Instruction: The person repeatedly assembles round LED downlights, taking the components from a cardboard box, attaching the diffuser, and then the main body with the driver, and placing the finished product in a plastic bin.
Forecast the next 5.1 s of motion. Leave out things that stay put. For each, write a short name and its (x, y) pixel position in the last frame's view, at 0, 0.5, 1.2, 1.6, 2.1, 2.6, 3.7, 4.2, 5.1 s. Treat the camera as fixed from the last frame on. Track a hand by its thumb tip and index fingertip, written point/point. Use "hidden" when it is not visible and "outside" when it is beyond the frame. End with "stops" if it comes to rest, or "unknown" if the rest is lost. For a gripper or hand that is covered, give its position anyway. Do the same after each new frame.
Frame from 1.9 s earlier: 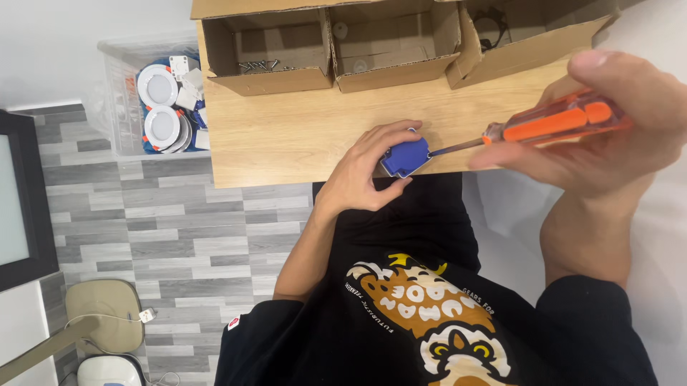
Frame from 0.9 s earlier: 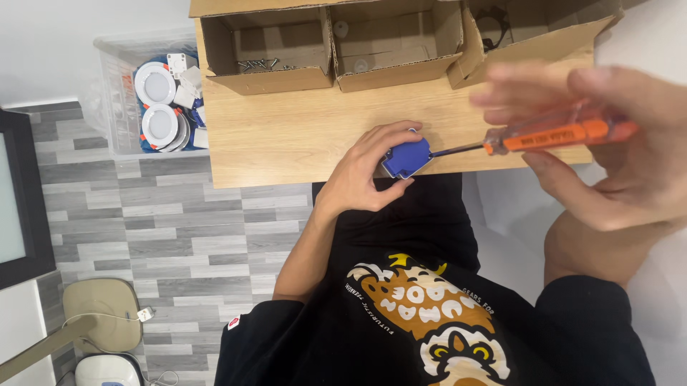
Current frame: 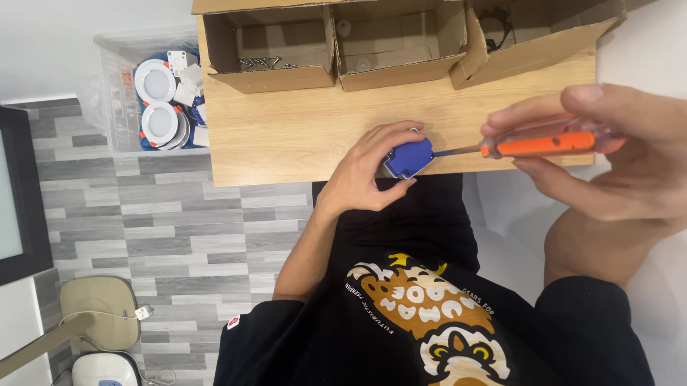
orange-handled screwdriver: (528, 144) (525, 138) (525, 129) (520, 131) (560, 106) (562, 66) outside (314, 3) outside
white socket box with blue lid: (409, 157) (409, 157) (409, 155) (409, 152) (409, 143) (414, 129) (409, 127) stops
left hand: (413, 180)/(422, 139) (413, 179)/(422, 138) (419, 178)/(421, 136) (420, 174)/(419, 133) (417, 164)/(415, 120) (422, 148)/(429, 119) (462, 270)/(457, 283) (460, 225)/(468, 234) (304, 312)/(309, 300)
right hand: (526, 162)/(576, 88) (465, 141)/(556, 85) (490, 154)/(543, 85) (462, 163)/(544, 98) (541, 124)/(542, 79) (586, 78)/(579, 31) (356, 16)/outside (323, 22)/outside outside

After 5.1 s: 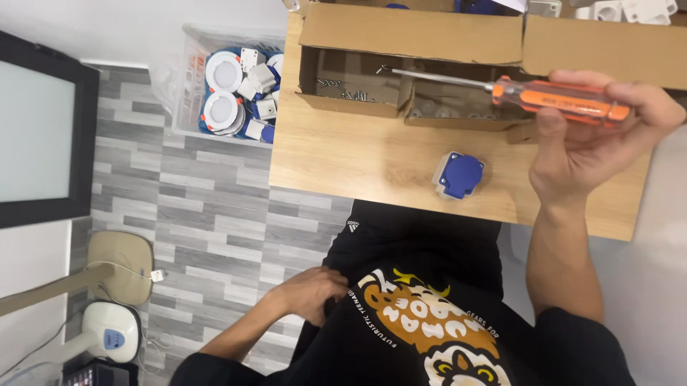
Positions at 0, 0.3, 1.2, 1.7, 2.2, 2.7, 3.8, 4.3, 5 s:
orange-handled screwdriver: (515, 93) (567, 152) (575, 216) (554, 215) (558, 209) (593, 232) (576, 224) (569, 238) (566, 213)
left hand: (319, 316)/(327, 306) (321, 310)/(334, 305) (397, 201)/(400, 185) (426, 194)/(432, 184) (423, 194)/(428, 180) (463, 234)/(462, 162) (449, 197)/(467, 166) stops
right hand: (552, 110)/(613, 93) (618, 173)/(684, 166) (637, 236)/(685, 228) (609, 229)/(657, 223) (618, 221)/(664, 203) (680, 255)/(659, 223) (552, 251)/(579, 198) (636, 264)/(525, 219) (612, 203)/(580, 249)

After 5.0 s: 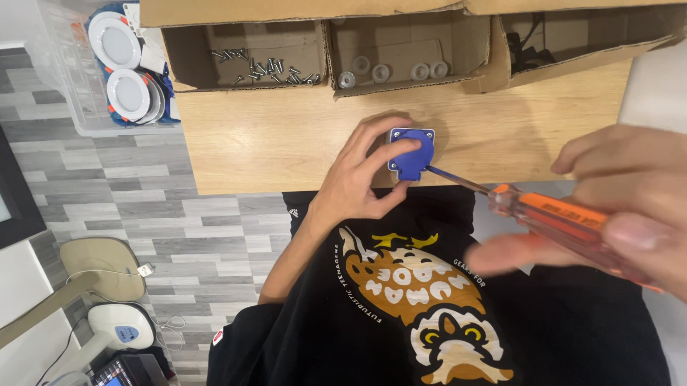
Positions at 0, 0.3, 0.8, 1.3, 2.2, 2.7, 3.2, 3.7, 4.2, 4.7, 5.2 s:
orange-handled screwdriver: (537, 214) (543, 224) (530, 216) (537, 225) (519, 219) (511, 211) (518, 221) (519, 223) (514, 204) (583, 218) (490, 155)
white socket box with blue lid: (411, 152) (409, 150) (409, 151) (409, 151) (410, 151) (410, 151) (409, 151) (409, 152) (407, 152) (407, 149) (408, 176)
left hand: (403, 176)/(418, 144) (403, 175)/(418, 141) (402, 177)/(418, 142) (405, 176)/(418, 142) (407, 177)/(418, 142) (408, 177)/(419, 143) (408, 176)/(418, 143) (406, 176)/(417, 144) (410, 177)/(414, 145) (414, 176)/(414, 143) (406, 208)/(408, 157)
right hand: (596, 222)/(554, 246) (628, 269)/(511, 205) (471, 244)/(551, 190) (582, 255)/(502, 208) (563, 238)/(501, 204) (519, 240)/(511, 171) (509, 249)/(514, 205) (541, 251)/(457, 199) (541, 207)/(508, 182) (610, 266)/(636, 182) (455, 167)/(453, 126)

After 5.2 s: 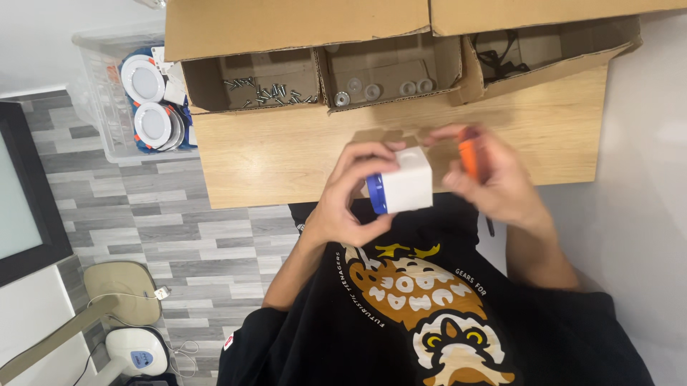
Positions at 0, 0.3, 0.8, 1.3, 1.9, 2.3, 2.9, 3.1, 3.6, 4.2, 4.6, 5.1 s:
orange-handled screwdriver: (473, 161) (462, 185) (470, 187) (460, 198) (459, 194) (460, 193) (449, 199) (445, 191) (446, 197) (442, 208) (440, 187) (387, 154)
white socket box with blue lid: (401, 184) (412, 188) (399, 189) (403, 194) (404, 186) (397, 193) (392, 191) (393, 187) (387, 193) (383, 192) (358, 203) (217, 212)
left hand: (399, 213)/(395, 164) (408, 218)/(395, 151) (397, 222)/(389, 166) (393, 230)/(396, 157) (405, 229)/(399, 159) (393, 227)/(392, 163) (396, 210)/(392, 156) (395, 210)/(390, 173) (402, 218)/(392, 155) (391, 225)/(382, 157) (358, 222)/(357, 195) (231, 236)/(194, 196)
right hand: (442, 173)/(439, 136) (418, 217)/(427, 153) (422, 234)/(425, 139) (418, 216)/(421, 163) (424, 213)/(426, 151) (411, 228)/(421, 146) (413, 223)/(415, 167) (418, 224)/(416, 149) (404, 226)/(405, 167) (403, 218)/(401, 177) (428, 200)/(426, 167) (365, 160)/(360, 151)

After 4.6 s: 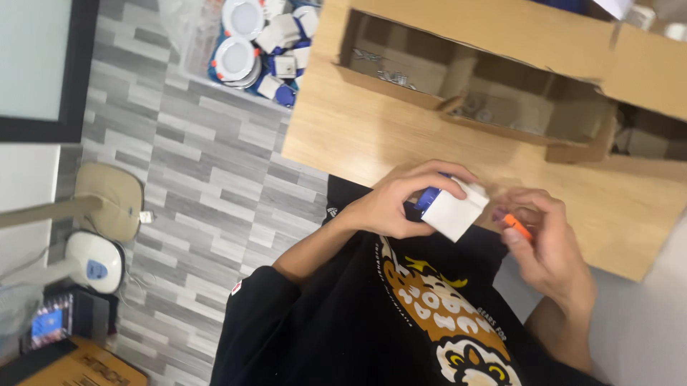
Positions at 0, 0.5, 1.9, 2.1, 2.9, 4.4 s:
orange-handled screwdriver: (517, 226) (483, 176) (515, 177) stops
white socket box with blue lid: (452, 207) (335, 158) hidden hidden hidden hidden
left hand: (436, 225)/(461, 199) (331, 186)/(327, 135) outside unknown
right hand: (510, 232)/(517, 203) (461, 173)/(465, 163) (468, 174)/(478, 160) (473, 176)/(484, 161) (547, 188)/(558, 179) (616, 114)/(606, 121)

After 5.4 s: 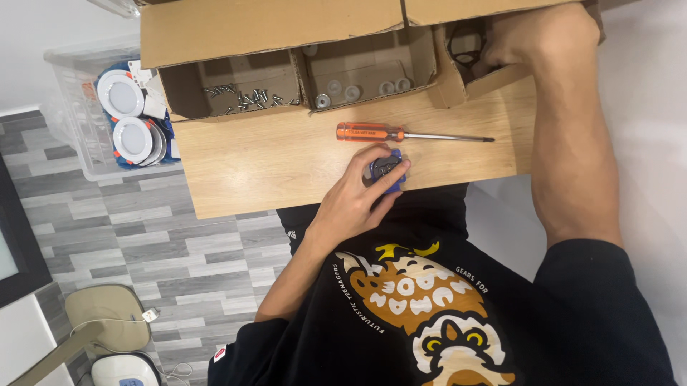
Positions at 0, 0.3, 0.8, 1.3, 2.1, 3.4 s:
black rubber gasket: hidden (493, 60) (495, 64) (464, 147) (384, 161) (385, 164)
left hand: (396, 188)/(406, 163) (396, 189)/(406, 164) (396, 190)/(395, 163) (386, 191)/(366, 154) (372, 176)/(379, 175) (378, 177)/(382, 176)
right hand: (479, 70)/(484, 50) (502, 50)/(491, 51) (499, 46)/(509, 37) (484, 132)/(497, 122) (400, 167)/(400, 171) (399, 171)/(397, 172)

